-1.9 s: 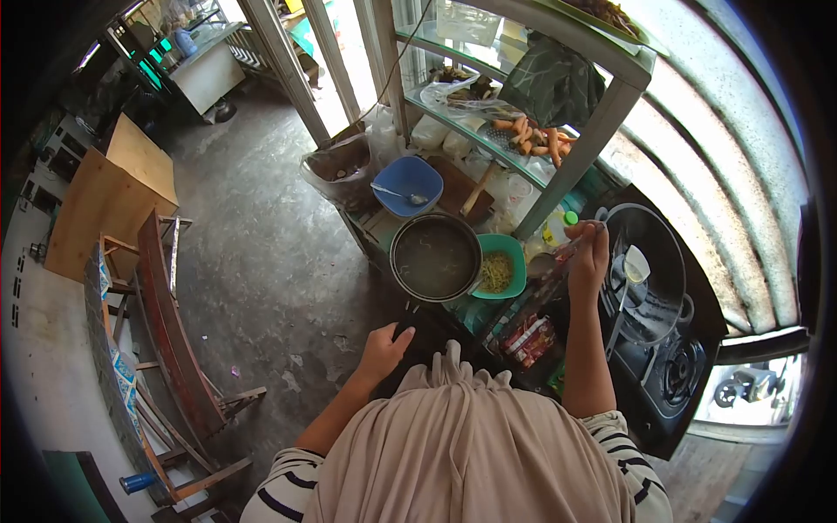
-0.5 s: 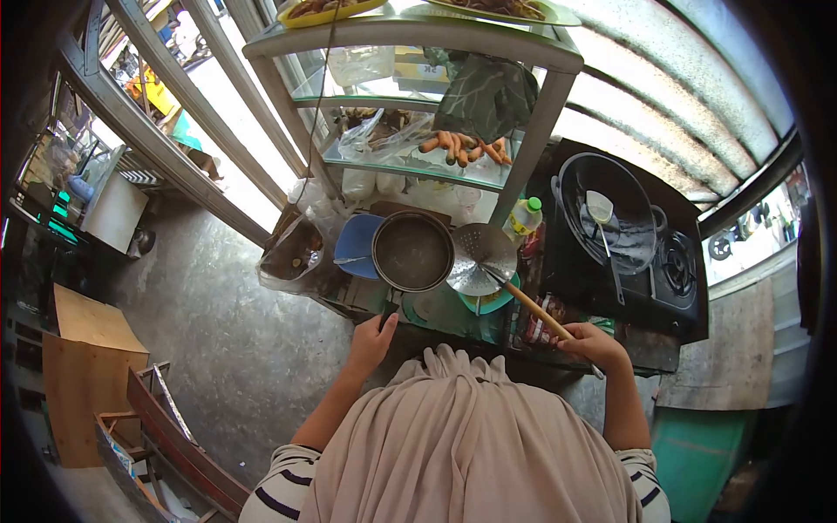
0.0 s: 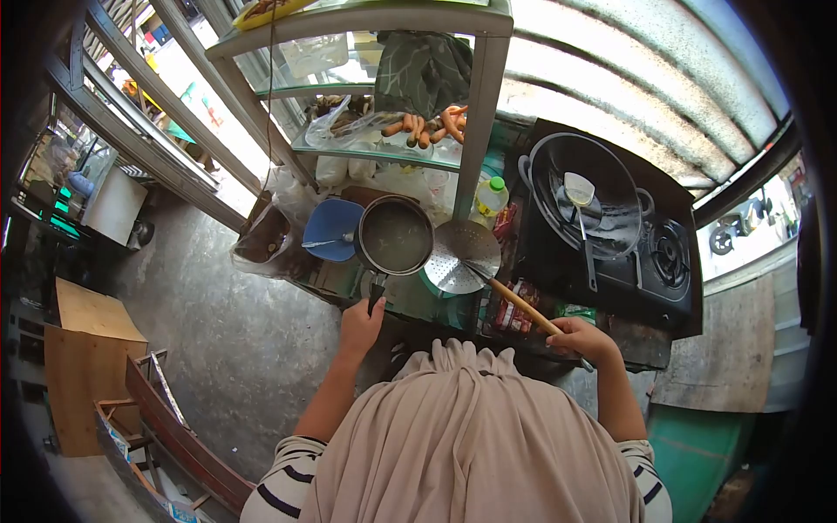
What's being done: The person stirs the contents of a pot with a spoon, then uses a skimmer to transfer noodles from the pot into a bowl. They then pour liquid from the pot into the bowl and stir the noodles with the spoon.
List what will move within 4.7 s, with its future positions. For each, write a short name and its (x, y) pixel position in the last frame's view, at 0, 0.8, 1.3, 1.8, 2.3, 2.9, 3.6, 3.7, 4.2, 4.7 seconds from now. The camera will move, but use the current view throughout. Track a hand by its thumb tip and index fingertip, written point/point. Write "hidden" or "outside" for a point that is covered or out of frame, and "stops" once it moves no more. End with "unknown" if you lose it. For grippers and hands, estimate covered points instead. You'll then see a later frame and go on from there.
dark saucepan with black handle: (394, 237) (407, 236) (402, 236) (390, 226) (398, 230) (402, 233) (379, 219) (370, 217) (320, 222) (330, 224)
metal skimmer with wooden handle: (494, 284) (509, 283) (504, 279) (495, 271) (497, 281) (499, 286) (477, 272) (463, 267) (386, 187) (368, 166)
left hand: (382, 299)/(372, 311) (397, 298)/(388, 311) (392, 297)/(382, 312) (379, 292)/(378, 315) (387, 297)/(377, 311) (393, 300)/(381, 315) (367, 285)/(366, 306) (356, 283)/(356, 303) (305, 284)/(305, 304) (305, 285)/(304, 307)
right hand: (548, 343)/(541, 335) (557, 337)/(548, 330) (554, 335)/(544, 325) (551, 323)/(539, 314) (552, 331)/(541, 321) (553, 333)/(542, 324) (538, 324)/(531, 318) (525, 320)/(520, 315) (415, 230)/(415, 231) (448, 204)/(449, 208)

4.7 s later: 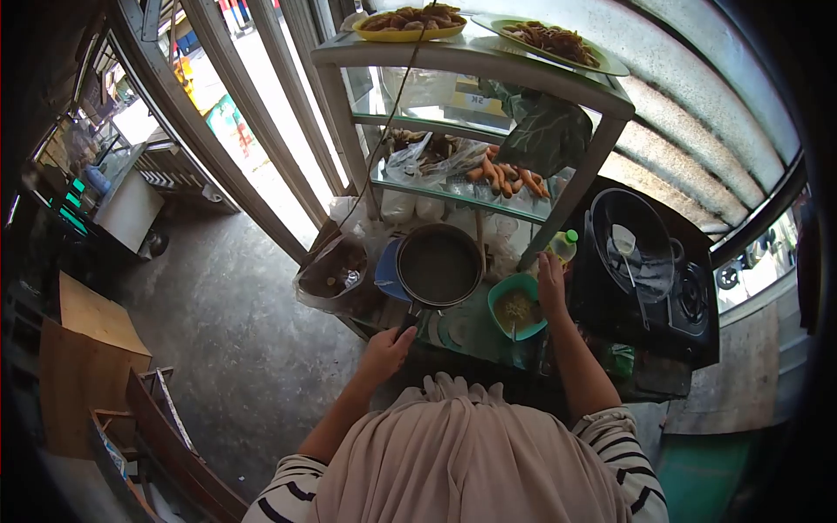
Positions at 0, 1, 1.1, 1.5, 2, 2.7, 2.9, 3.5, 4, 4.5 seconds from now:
dark saucepan with black handle: (439, 267) (467, 290) (467, 290) (466, 283) stops
long metal spoon: hidden (508, 296) (504, 304) (486, 309) (506, 270) (493, 299) (494, 287) (493, 301) (508, 264) (499, 296)
left hand: (410, 328)/(404, 350) (428, 345)/(411, 356) stops
right hand: (543, 255)/(538, 258) (522, 292)/(520, 293) (520, 296)/(517, 301) (521, 300)/(510, 305) (531, 276)/(527, 271) (525, 282)/(518, 289) (532, 277)/(522, 282) (520, 289)/(516, 293) (538, 272)/(531, 268) (526, 281)/(524, 283)

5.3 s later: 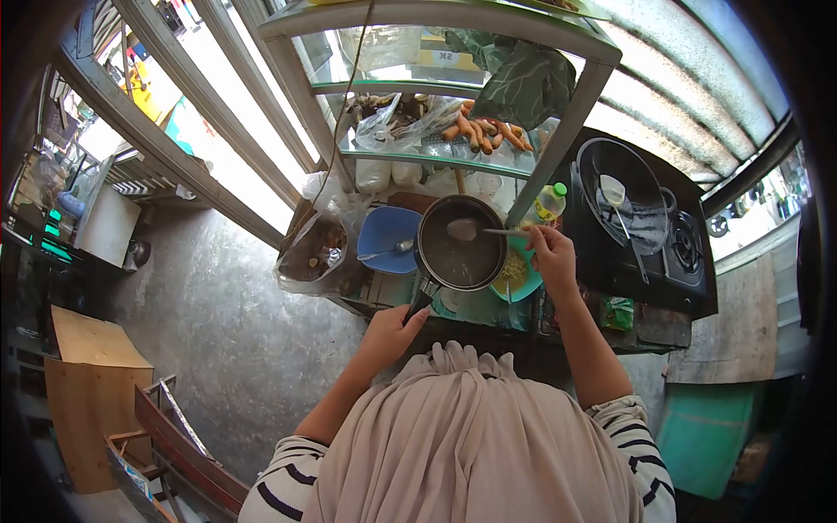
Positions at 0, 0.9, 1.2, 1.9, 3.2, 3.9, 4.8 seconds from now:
dark saucepan with black handle: (460, 245) (461, 245) (461, 246) (477, 238) (513, 248) (491, 247) (510, 244)
long metal spoon: (489, 231) (500, 220) (497, 249) (512, 257) (534, 261) (559, 237) (543, 219)
left hand: (425, 312)/(409, 325) (424, 313)/(408, 325) (427, 311)/(410, 321) (449, 304)/(428, 318) (508, 312)/(493, 330) (496, 312)/(483, 328) (506, 316)/(491, 332)
right hand: (531, 230)/(521, 233) (530, 226)/(525, 220) (529, 240)/(525, 237) (545, 242)/(539, 247) (566, 240)/(561, 247) (590, 224)/(583, 228) (558, 215)/(552, 210)

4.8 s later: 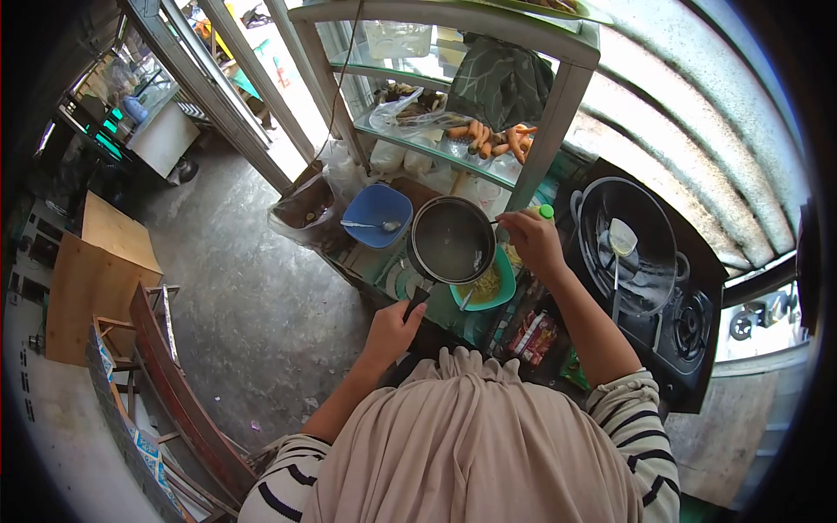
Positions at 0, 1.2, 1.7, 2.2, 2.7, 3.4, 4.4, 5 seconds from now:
long metal spoon: (489, 224) (494, 246) (525, 244) (504, 220) (496, 230) (489, 233) (503, 223) (495, 255)
left hand: (422, 306)/(407, 318) (432, 296)/(415, 309) (428, 291)/(418, 302) (431, 294)/(418, 308) (428, 298)/(414, 310) (429, 300)/(412, 313) (430, 296)/(415, 307) (434, 293)/(418, 306)
right hand: (508, 224)/(503, 218) (542, 236)/(534, 241) (573, 237)/(565, 239) (526, 218)/(524, 216) (516, 222)/(515, 219) (512, 221)/(508, 226) (521, 227)/(517, 221) (525, 247)/(524, 246)

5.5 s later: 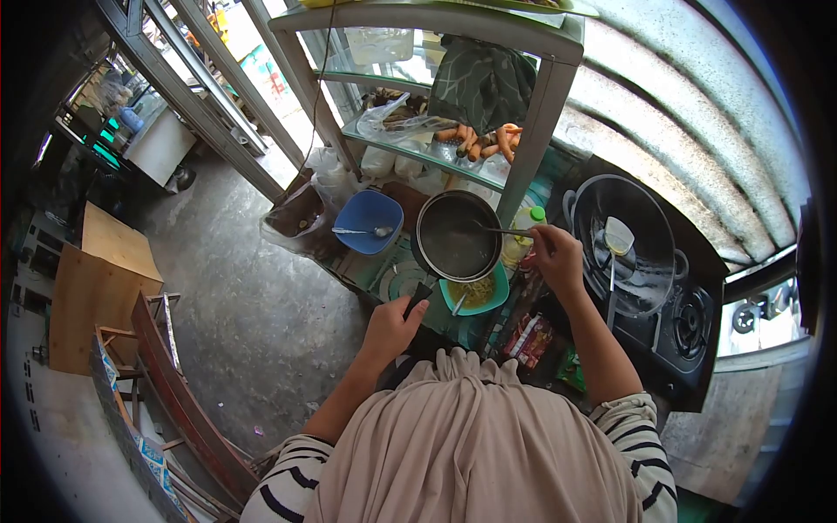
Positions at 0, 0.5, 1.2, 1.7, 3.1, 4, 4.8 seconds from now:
dark saucepan with black handle: (458, 238) (455, 240) (454, 237) (453, 236) (434, 233) (440, 242) (442, 241)
long metal spoon: (497, 230) (491, 256) (482, 261) (503, 259) (517, 275) (482, 228) (467, 257)
left hand: (424, 302)/(408, 315) (422, 304)/(406, 317) (421, 302)/(407, 314) (419, 301)/(403, 314) (406, 299)/(394, 312) (408, 307)/(391, 320) (408, 306)/(394, 317)
right hand: (533, 235)/(534, 232) (520, 250)/(520, 245) (529, 250)/(525, 254) (550, 249)/(546, 254) (523, 281)/(525, 276) (498, 220)/(501, 218) (512, 247)/(514, 262)

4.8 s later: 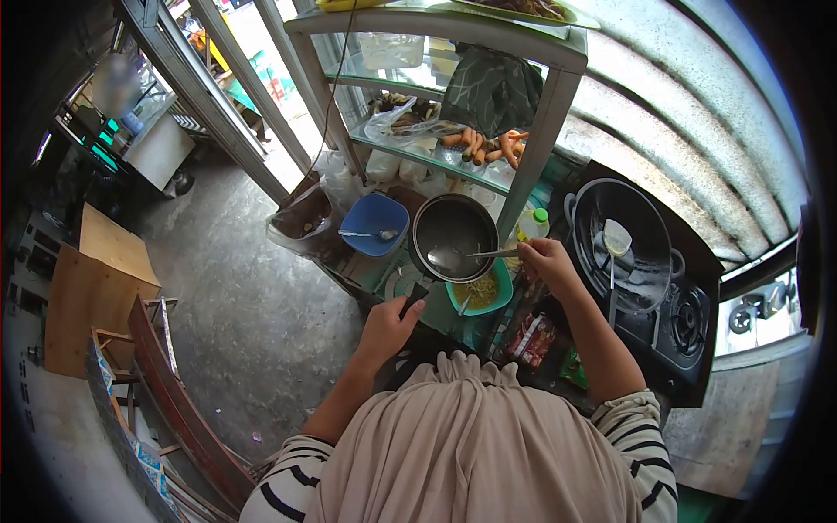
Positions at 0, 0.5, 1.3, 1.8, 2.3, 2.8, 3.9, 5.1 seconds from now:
long metal spoon: (476, 255) (493, 241) (496, 236) (472, 272) (501, 237) (472, 271) (476, 246) (470, 258)
right hand: (519, 245)/(521, 260) (542, 230)/(543, 245) (519, 234)/(518, 229) (508, 265)/(508, 276) (528, 239)/(530, 242) (507, 265)/(511, 266) (504, 238)/(508, 250) (511, 247)/(512, 257)

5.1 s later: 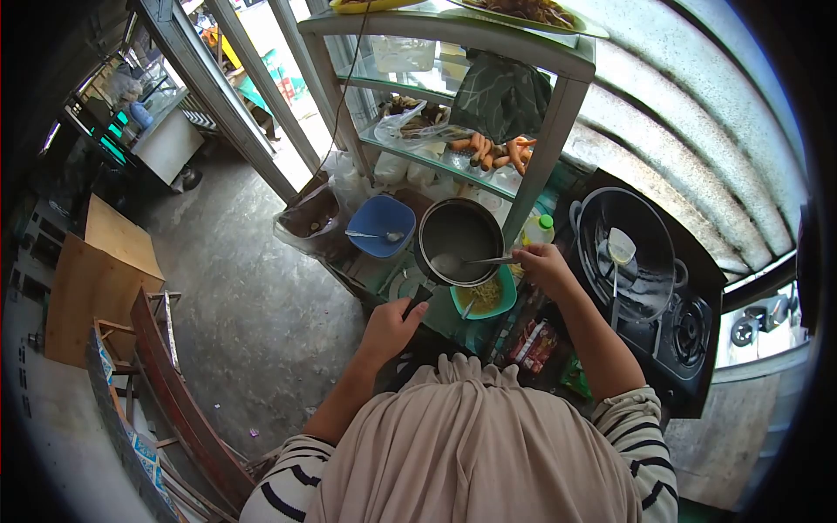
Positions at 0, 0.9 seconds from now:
dark saucepan with black handle: (460, 243) (431, 241)
long metal spoon: (475, 261) (523, 270)
left hand: (425, 304)/(406, 316) (403, 300)/(395, 312)
right hand: (515, 252)/(516, 262) (559, 266)/(560, 276)

